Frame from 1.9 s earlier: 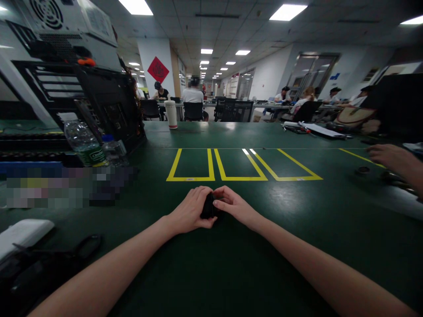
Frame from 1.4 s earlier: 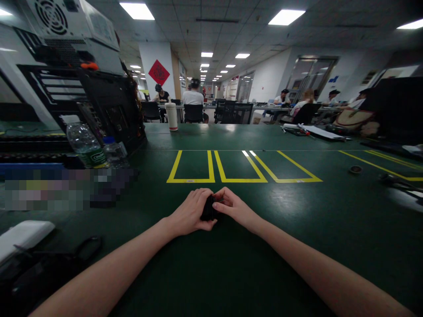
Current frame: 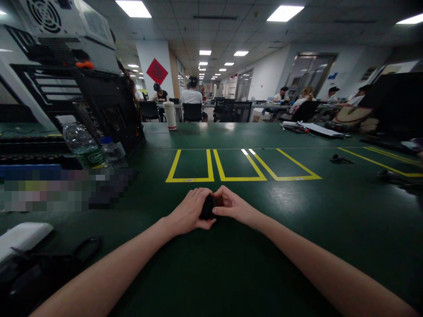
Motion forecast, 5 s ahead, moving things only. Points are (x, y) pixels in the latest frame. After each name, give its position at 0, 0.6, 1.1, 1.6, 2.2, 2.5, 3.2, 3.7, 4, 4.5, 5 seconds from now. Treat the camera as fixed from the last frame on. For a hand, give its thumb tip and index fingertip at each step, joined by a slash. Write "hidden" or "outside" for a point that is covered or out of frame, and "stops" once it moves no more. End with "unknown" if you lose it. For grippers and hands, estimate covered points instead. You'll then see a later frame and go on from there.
right hand: (215, 212)/(215, 201) (214, 212)/(214, 200) (214, 206)/(213, 199) (214, 204)/(213, 198) (214, 204)/(213, 198) (216, 214)/(214, 200) (214, 208)/(214, 201) (215, 214)/(214, 200) (214, 205)/(212, 198) stops

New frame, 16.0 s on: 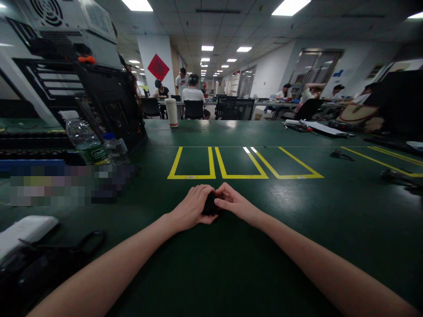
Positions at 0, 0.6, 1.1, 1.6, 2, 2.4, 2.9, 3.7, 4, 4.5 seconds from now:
right hand: (217, 203)/(216, 197) (216, 203)/(216, 197) (216, 210)/(216, 198) (217, 212)/(216, 197) (216, 204)/(213, 195) (216, 203)/(215, 197) (217, 210)/(216, 197) (216, 200)/(214, 194) stops

